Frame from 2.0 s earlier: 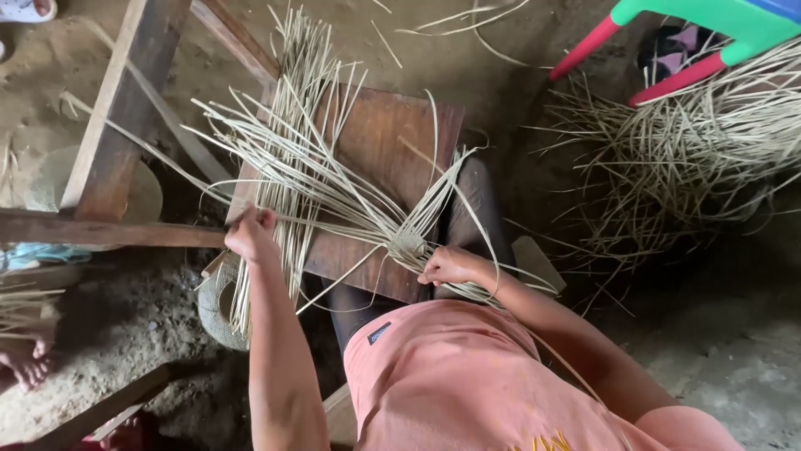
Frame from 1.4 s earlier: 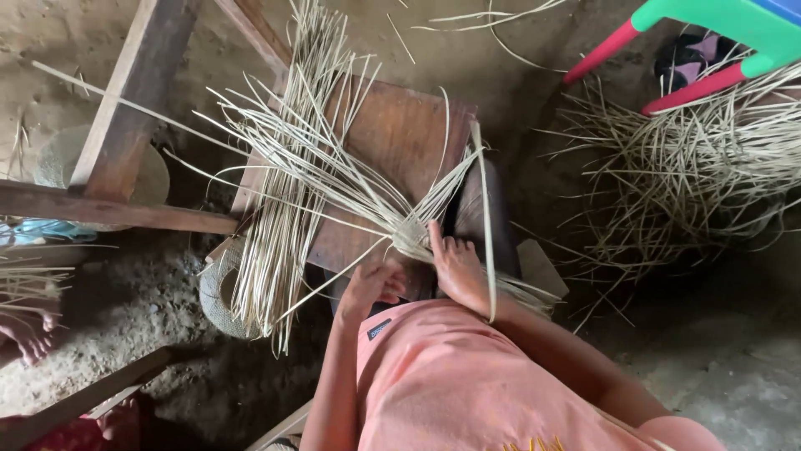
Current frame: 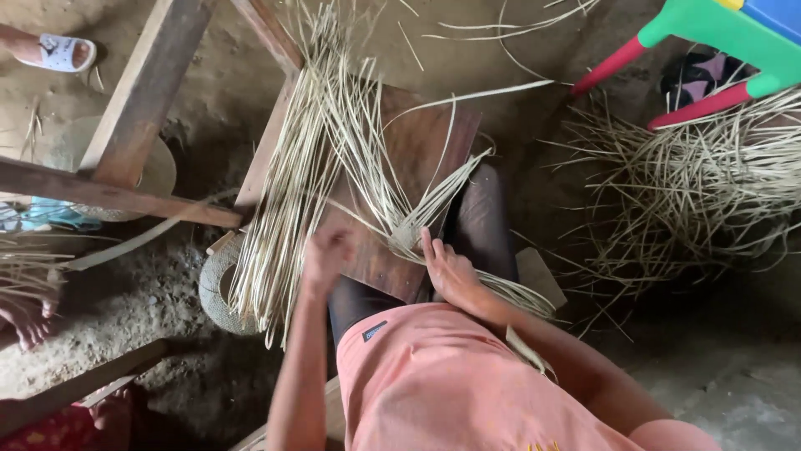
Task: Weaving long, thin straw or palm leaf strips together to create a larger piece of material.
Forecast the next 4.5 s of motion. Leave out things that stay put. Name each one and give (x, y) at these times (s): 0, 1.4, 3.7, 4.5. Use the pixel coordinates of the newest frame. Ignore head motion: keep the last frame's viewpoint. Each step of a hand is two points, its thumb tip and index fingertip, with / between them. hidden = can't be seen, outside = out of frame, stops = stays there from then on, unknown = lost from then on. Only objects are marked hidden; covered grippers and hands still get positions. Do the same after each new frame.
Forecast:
partly woven straw piece with long loose ends: (404, 237) (377, 237) (378, 231) (385, 227)
single long straw strip: (206, 204) hidden hidden (391, 161)
left hand: (345, 243)/(353, 236) (265, 353)/(261, 352) (40, 336)/(40, 298) (400, 256)/(401, 246)
right hand: (436, 266)/(425, 232) (428, 249)/(425, 233) (381, 247)/(377, 223) (403, 250)/(401, 240)

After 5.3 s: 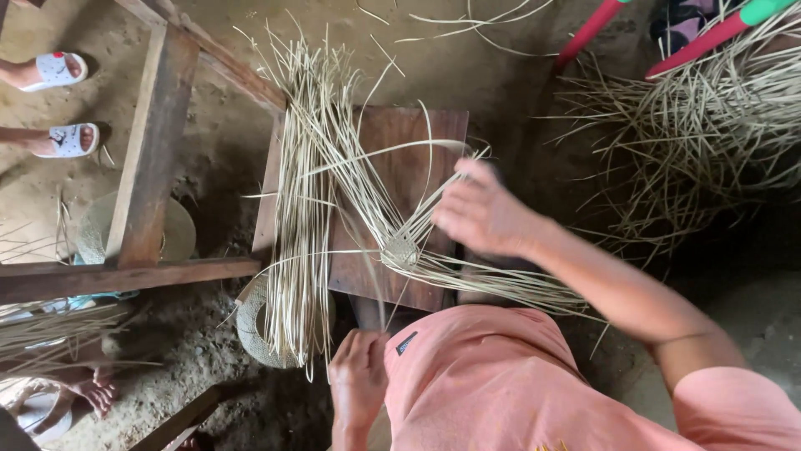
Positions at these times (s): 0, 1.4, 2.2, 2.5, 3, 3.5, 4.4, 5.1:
partly woven straw piece with long loose ends: (399, 252) (402, 249) (403, 245) (403, 245) (401, 244) (408, 251) (424, 258) (414, 256)
single long straw strip: (382, 152) (344, 218) (370, 244) (374, 245) (373, 246) (377, 259) hidden hidden
left hand: (381, 337)/(380, 347) (414, 282)/(408, 267) (370, 269)/(369, 261) (377, 256)/(373, 257) (390, 249)/(386, 250) (397, 262)/(397, 261) (404, 268)/(404, 267) (401, 263)/(404, 261)
right hand: (437, 210)/(441, 219) (423, 275)/(417, 276) (399, 240)/(401, 242) (387, 246)/(388, 246) (389, 243)/(391, 245) (412, 258)/(422, 262) (309, 193)/(313, 225) (394, 257)/(396, 255)

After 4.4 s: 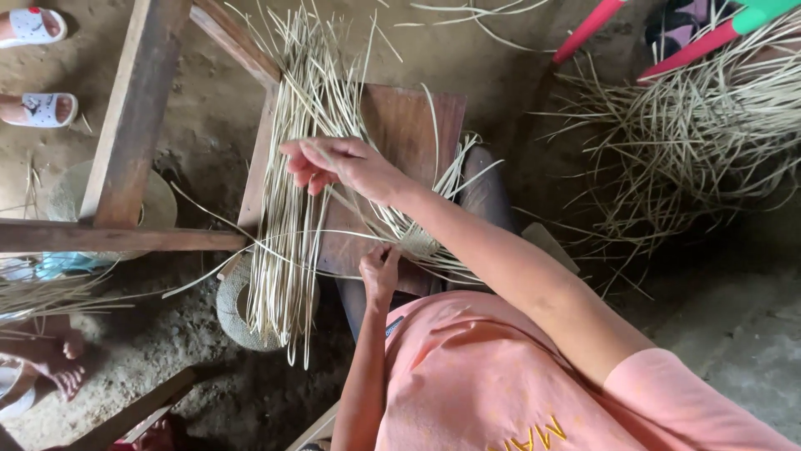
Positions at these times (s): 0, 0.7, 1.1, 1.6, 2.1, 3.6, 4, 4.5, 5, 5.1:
partly woven straw piece with long loose ends: (417, 241) (407, 238) (406, 237) (405, 235) (410, 232) (403, 237) (401, 234) (390, 237) (397, 236) (399, 236)
left hand: (396, 250)/(396, 249) (394, 244)/(396, 243) (392, 244)/(395, 242) (392, 246)/(393, 243) (397, 242)/(403, 242) (382, 241)/(390, 243) (376, 236)/(384, 241) (367, 238)/(375, 245) (375, 238)/(379, 239) (378, 238)/(381, 238)
right hand: (307, 157)/(309, 192) (387, 237)/(389, 236) (390, 234)/(394, 233) (391, 233)/(395, 233) (404, 241)/(406, 240) (455, 287)/(470, 220) (541, 263)/(528, 247) (529, 285)/(534, 262) (455, 269)/(453, 238) (456, 275)/(453, 240)

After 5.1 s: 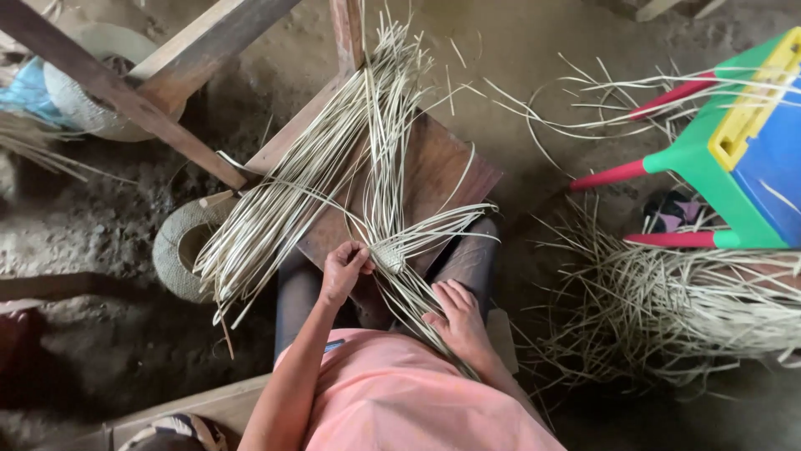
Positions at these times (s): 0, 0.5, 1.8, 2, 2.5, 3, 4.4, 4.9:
partly woven straw piece with long loose ends: (388, 257) (393, 257) (388, 260) (391, 262) (413, 262) (437, 287) (409, 279) (446, 318)
left hand: (368, 248)/(370, 250) (371, 250)/(372, 250) (367, 252)/(369, 252) (371, 258)/(373, 257) (389, 257)/(392, 260) (410, 254)/(420, 254) (347, 250)/(360, 267) (377, 130)/(377, 138)
right hand: (421, 318)/(433, 286) (435, 309)/(435, 290) (389, 251)/(393, 228) (384, 261)/(408, 221) (387, 312)/(430, 268) (444, 313)/(454, 286) (428, 302)/(431, 281) (462, 336)/(464, 319)

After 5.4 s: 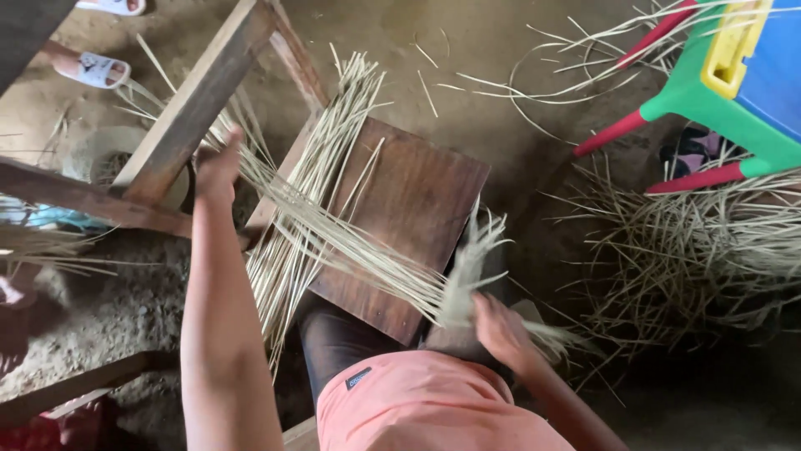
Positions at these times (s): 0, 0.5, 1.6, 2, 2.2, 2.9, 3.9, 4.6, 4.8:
partly woven straw piece with long loose ends: (456, 304) (398, 280) (379, 276) (383, 278) (386, 281) (402, 280) (421, 281) (406, 280) (404, 278)
left hand: (239, 130)/(206, 152) (363, 294)/(365, 291) (360, 282)/(364, 285) (364, 283)/(370, 285) (369, 289)/(375, 289) (389, 289)/(394, 292) (409, 286)/(408, 286) (387, 274)/(391, 284) (387, 274)/(391, 283)
right hand: (477, 315)/(475, 299) (421, 285)/(413, 272) (507, 343)/(503, 325) (488, 373)/(494, 319) (399, 281)/(389, 259) (393, 275)/(400, 278) (415, 283)/(422, 281) (395, 281)/(401, 286) (395, 281)/(400, 286)

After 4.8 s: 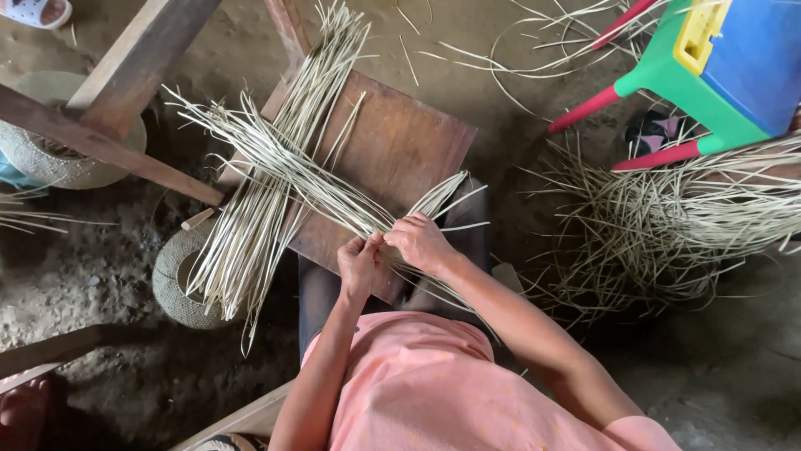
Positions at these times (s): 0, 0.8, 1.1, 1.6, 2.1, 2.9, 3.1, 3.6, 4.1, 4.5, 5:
right hand: (387, 239)/(392, 245) (393, 272)/(397, 275) (395, 274)/(400, 279) (402, 228)/(397, 222) (389, 274)/(396, 272) (400, 227)/(402, 224) (391, 238)/(399, 235) (386, 234)/(397, 235) stops

